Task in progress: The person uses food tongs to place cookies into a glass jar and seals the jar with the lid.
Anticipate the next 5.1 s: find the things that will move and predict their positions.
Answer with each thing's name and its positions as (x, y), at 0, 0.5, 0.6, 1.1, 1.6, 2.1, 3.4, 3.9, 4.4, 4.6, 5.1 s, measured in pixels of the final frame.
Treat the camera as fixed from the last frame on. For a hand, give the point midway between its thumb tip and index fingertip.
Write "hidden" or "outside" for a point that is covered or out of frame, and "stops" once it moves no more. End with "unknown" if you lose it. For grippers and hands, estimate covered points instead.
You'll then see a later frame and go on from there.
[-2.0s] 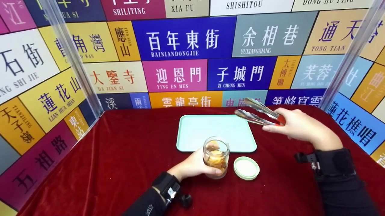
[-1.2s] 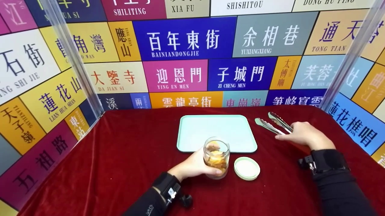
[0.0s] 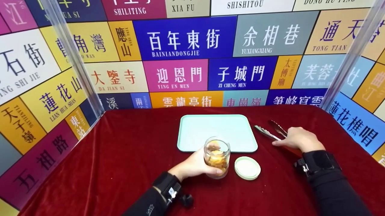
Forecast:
round pale green jar lid: (247, 168) (247, 168) (247, 168) (247, 168) (247, 168) (245, 168) (248, 145) (245, 147) (244, 145) (244, 144) (240, 139)
right hand: (284, 142) (284, 140) (284, 139) (276, 132) (251, 145) (245, 169) (246, 143) (244, 144) (243, 142) (243, 141) (238, 134)

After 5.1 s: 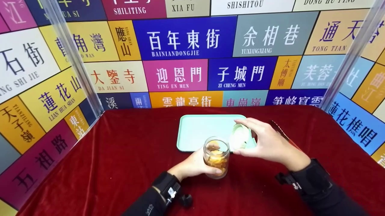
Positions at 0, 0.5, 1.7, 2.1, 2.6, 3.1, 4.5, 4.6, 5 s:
round pale green jar lid: (239, 139) (227, 136) (217, 146) stops
right hand: (238, 133) (226, 133) (212, 143) (212, 143) (212, 144) (221, 140) (219, 144) stops

